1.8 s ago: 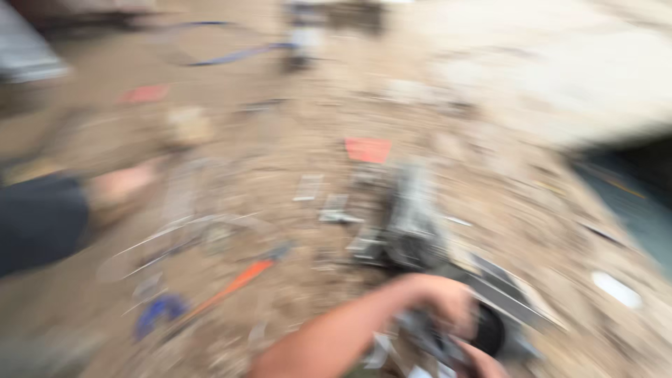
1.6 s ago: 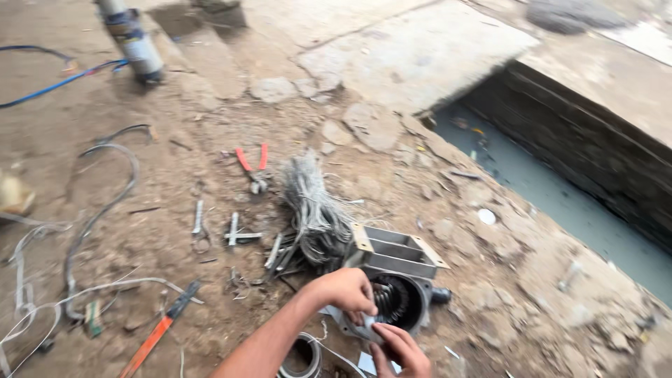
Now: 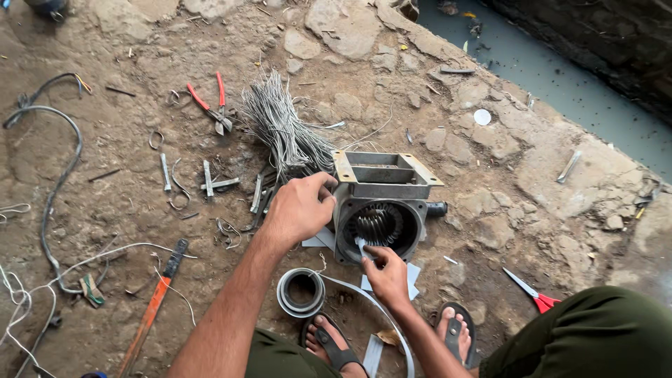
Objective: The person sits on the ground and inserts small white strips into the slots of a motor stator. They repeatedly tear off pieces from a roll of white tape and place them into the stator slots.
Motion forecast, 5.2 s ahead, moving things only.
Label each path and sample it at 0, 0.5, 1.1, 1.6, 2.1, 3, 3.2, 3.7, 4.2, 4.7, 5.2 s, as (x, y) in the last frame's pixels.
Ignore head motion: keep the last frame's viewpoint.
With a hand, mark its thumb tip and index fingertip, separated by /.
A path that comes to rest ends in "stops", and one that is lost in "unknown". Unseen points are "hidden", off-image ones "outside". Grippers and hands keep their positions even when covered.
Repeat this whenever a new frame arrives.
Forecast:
white insulation strip: (362, 248) (355, 239) (354, 239) (354, 237) (353, 237) (356, 236) (357, 234) stops
left hand: (332, 199)/(332, 185) (330, 202)/(332, 187) (328, 208)/(329, 193) (330, 207)/(331, 194) (330, 209)/(330, 196) (332, 209)/(332, 197) (333, 209)/(334, 197) (337, 208)/(336, 195) (340, 209)/(338, 197) stops
right hand: (364, 259)/(368, 247) (358, 249)/(361, 240) (356, 244)/(366, 237) (354, 235)/(372, 228) (347, 244)/(363, 244) (356, 239)/(360, 248) (357, 233)/(362, 238) stops

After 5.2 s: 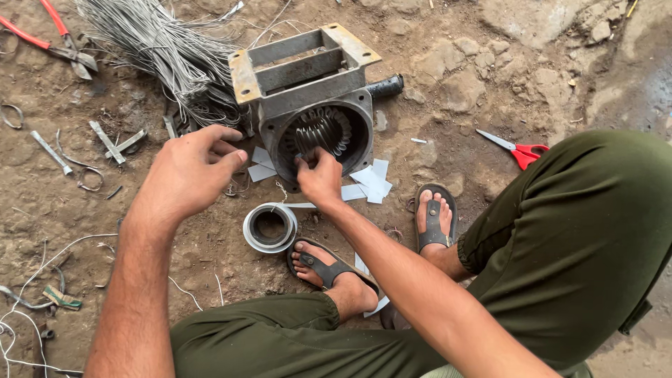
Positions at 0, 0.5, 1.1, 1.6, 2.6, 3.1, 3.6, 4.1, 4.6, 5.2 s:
left hand: (241, 158)/(235, 138) (242, 157)/(237, 137) (242, 156)/(236, 137) (240, 157)/(234, 138) (236, 160)/(229, 141) (231, 176)/(225, 152) (224, 177)/(218, 152) (224, 178)/(216, 154) (223, 177)/(216, 166) (218, 179)/(211, 160)
right hand: (298, 159)/(305, 164) (308, 160)/(313, 160) (306, 157)/(314, 153) (302, 156)/(311, 153) (295, 136)/(286, 133) (298, 138)/(294, 151) (291, 144)/(291, 154) (289, 145)/(288, 153) (313, 162)/(318, 164) (306, 186)/(304, 156)

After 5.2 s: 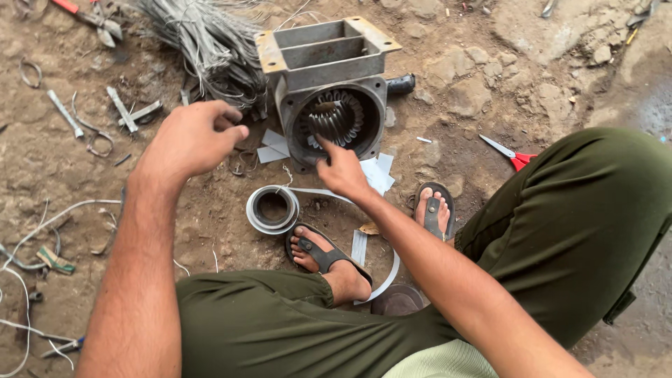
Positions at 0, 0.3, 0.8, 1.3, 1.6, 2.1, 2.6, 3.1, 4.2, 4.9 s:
left hand: (243, 134)/(236, 118) (247, 129)/(239, 114) (243, 122)/(236, 108) (248, 118)/(240, 102) (244, 121)/(237, 107) (245, 129)/(236, 114) (248, 125)/(237, 118) (246, 131)/(237, 118) (274, 162)/(269, 144) (318, 172)/(323, 160)
right hand: (319, 160)/(318, 133) (328, 149)/(327, 125) (316, 115)/(315, 103) (301, 104)/(303, 114) (301, 100)/(296, 103) (296, 90)/(302, 89) (348, 154)/(358, 157) (360, 217)/(353, 206) (327, 188)/(334, 174) (334, 185)/(318, 173)

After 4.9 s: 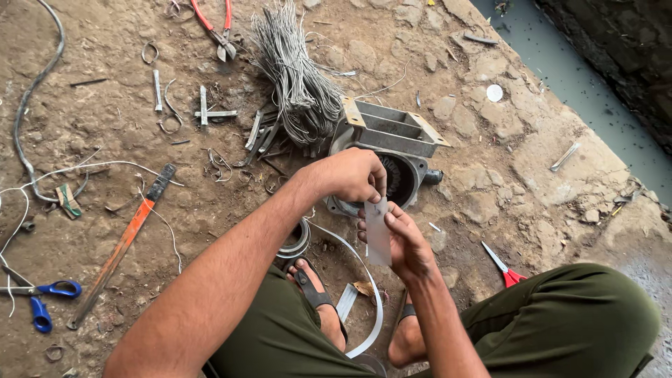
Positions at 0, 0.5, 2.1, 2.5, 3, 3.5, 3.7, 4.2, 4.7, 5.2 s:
white insulation strip: (377, 231) (383, 215) hidden (377, 207) (373, 202) (368, 200) (366, 199) (356, 194) (354, 198) (358, 207)
left hand: (374, 203)/(379, 196) (355, 188)/(366, 181) (386, 195)/(383, 191) (399, 190)/(400, 185) (389, 180)/(385, 180) (389, 181)/(382, 180) (389, 180)/(380, 179) (372, 181)/(367, 182) (363, 184)/(363, 173) (334, 131)/(325, 113)
right hand: (389, 214)/(375, 203) (374, 218)/(388, 207) (381, 210)/(385, 199) (385, 220)/(402, 202) (379, 219)/(385, 191) (373, 219)/(377, 194) (372, 218)/(377, 193) (357, 224)/(361, 196) (356, 223)/(359, 195) (358, 204)/(357, 191)

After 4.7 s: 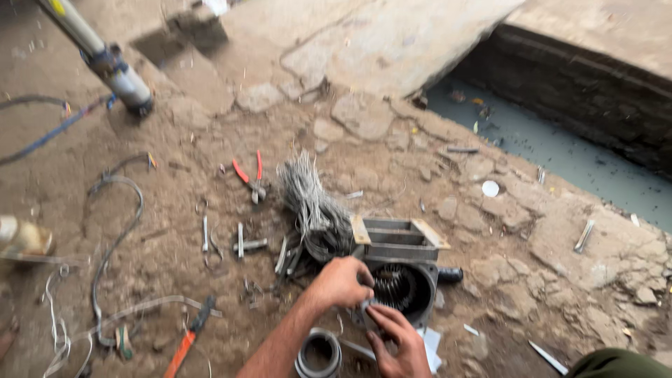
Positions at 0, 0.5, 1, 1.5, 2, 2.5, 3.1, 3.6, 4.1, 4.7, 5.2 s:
white insulation strip: (369, 310) (375, 316) (372, 309) (370, 307) (370, 305) (369, 303) (368, 292) (376, 293) (383, 286) stops
left hand: (368, 296)/(368, 286) (336, 255)/(329, 241) (338, 257)/(331, 241) (339, 259)/(331, 242) (338, 259)/(329, 243) (338, 260)/(329, 250) (343, 259)/(337, 239) (352, 260)/(345, 241) (356, 263)/(349, 246) stops
right hand: (370, 335)/(367, 307) (375, 315)/(373, 301) (374, 307)/(374, 296) (372, 305)/(371, 295) (372, 301)/(372, 292) (369, 300)/(370, 292) (369, 291)/(383, 282) (376, 291)/(376, 304) (383, 288)/(382, 300) stops

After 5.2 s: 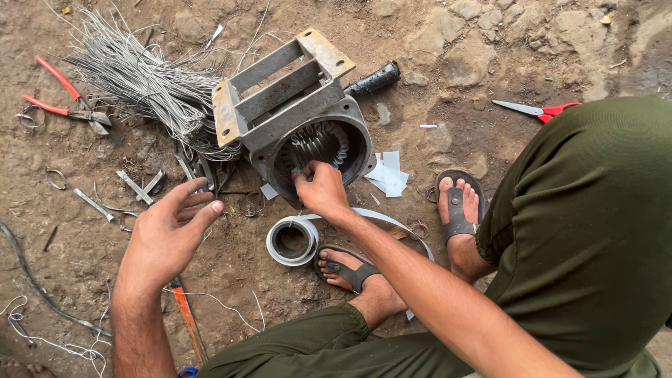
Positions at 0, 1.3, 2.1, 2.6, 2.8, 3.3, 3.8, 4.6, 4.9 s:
right hand: (295, 174)/(304, 184) (294, 174)/(303, 182) (294, 178)/(302, 178) (296, 174)/(303, 175) (297, 176)/(301, 173) (299, 215)/(301, 176) stops

